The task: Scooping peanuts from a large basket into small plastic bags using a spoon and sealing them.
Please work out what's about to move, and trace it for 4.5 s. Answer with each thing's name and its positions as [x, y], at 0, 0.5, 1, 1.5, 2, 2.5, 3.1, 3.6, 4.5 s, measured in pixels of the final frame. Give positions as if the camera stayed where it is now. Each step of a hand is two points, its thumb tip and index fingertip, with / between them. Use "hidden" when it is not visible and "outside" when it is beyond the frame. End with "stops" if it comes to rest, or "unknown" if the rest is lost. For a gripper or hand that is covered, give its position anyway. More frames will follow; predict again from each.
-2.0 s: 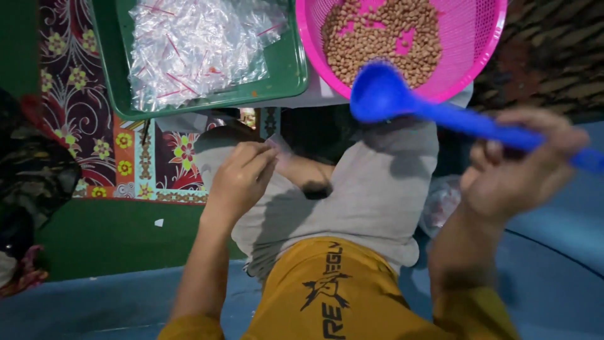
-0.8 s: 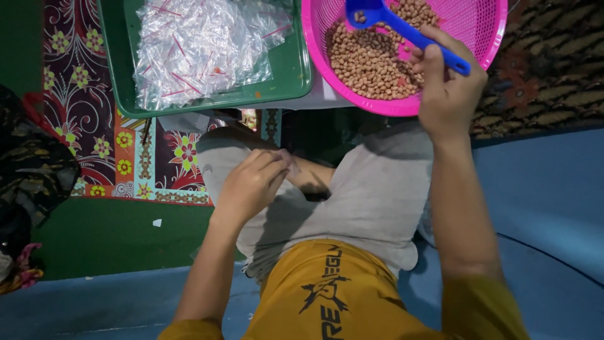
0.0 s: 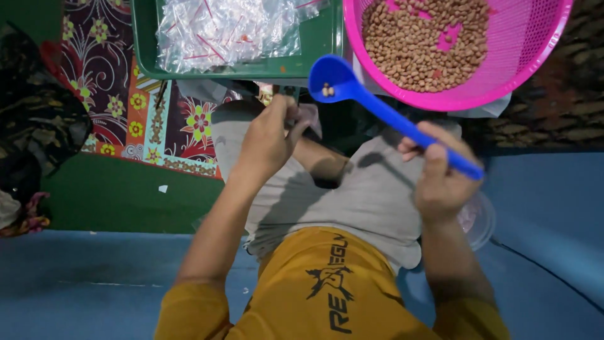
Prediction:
blue plastic spoon: [385, 111] [350, 128] [421, 165] [383, 174] [380, 173] [403, 163] [397, 170] [402, 176] [378, 176]
small clear zip bag: [308, 120] [312, 106] [326, 123] [344, 161] [344, 163] outside hidden hidden hidden
small clear zip bag: hidden hidden hidden hidden hidden hidden hidden [312, 2] [326, 121]
left hand: [307, 123]/[296, 111] [310, 109]/[295, 104] [323, 124]/[320, 121] [343, 163]/[347, 148] [342, 157]/[344, 155] outside [273, 15]/outside [314, 17]/[309, 10] [317, 133]/[313, 128]
right hand: [434, 142]/[422, 124] [375, 177]/[369, 162] [469, 220]/[440, 202] [352, 162]/[351, 157] [351, 157]/[349, 157] [369, 153]/[374, 144] [369, 159]/[371, 162] [371, 164]/[372, 166] [342, 164]/[346, 154]

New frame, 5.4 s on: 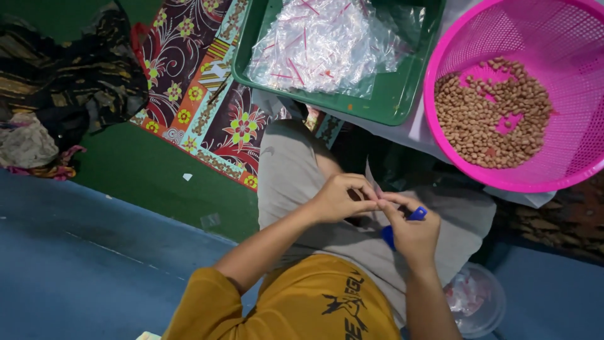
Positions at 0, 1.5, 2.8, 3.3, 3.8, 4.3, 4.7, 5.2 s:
blue plastic spoon: [404, 225] [425, 238] [520, 97] [546, 106] [548, 115] [521, 115] [526, 127] [507, 125]
small clear zip bag: [374, 186] [373, 201] [373, 190] [373, 194] [375, 186] [369, 189] stops
small spoonful of peanuts: hidden hidden [472, 78] [500, 80] [489, 87] [475, 100] [475, 110] [463, 109]
left hand: [382, 208]/[375, 202] [364, 203]/[365, 199] [361, 193]/[360, 191] [362, 196]/[361, 191] [365, 190]/[366, 185] [361, 195]/[363, 187] stops
right hand: [374, 200]/[381, 195] [406, 213]/[407, 208] [547, 117]/[544, 104] [579, 130]/[573, 116] [588, 140]/[579, 125] [549, 133]/[543, 120] [557, 140]/[549, 129] [531, 140]/[526, 129]

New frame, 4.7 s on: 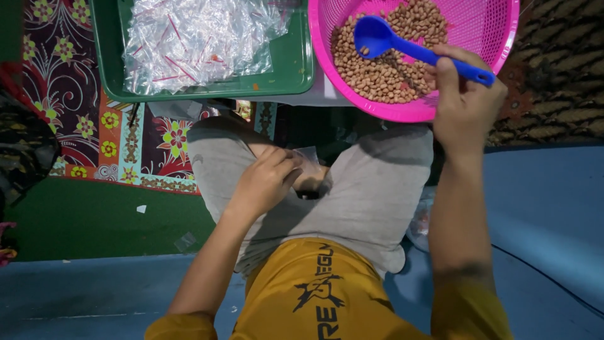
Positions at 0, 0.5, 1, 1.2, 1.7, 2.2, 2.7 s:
blue plastic spoon: [415, 52] [396, 56] [412, 62] [418, 64] [400, 115] [338, 147] [378, 182]
small clear zip bag: [305, 162] [305, 165] [305, 164] [303, 163] [303, 133] [302, 122] [332, 177]
small spoonful of peanuts: [364, 50] [351, 53] [353, 64] [354, 60] [328, 97] hidden hidden
left hand: [299, 172]/[299, 162] [300, 173]/[299, 163] [300, 173]/[298, 165] [298, 171]/[296, 164] [294, 140]/[286, 129] [299, 125]/[280, 122] [316, 179]/[302, 178]
right hand: [444, 56]/[435, 47] [421, 65]/[415, 54] [445, 63]/[434, 59] [459, 62]/[444, 59] [450, 133]/[441, 122] [360, 192]/[357, 186] [346, 190]/[352, 163]

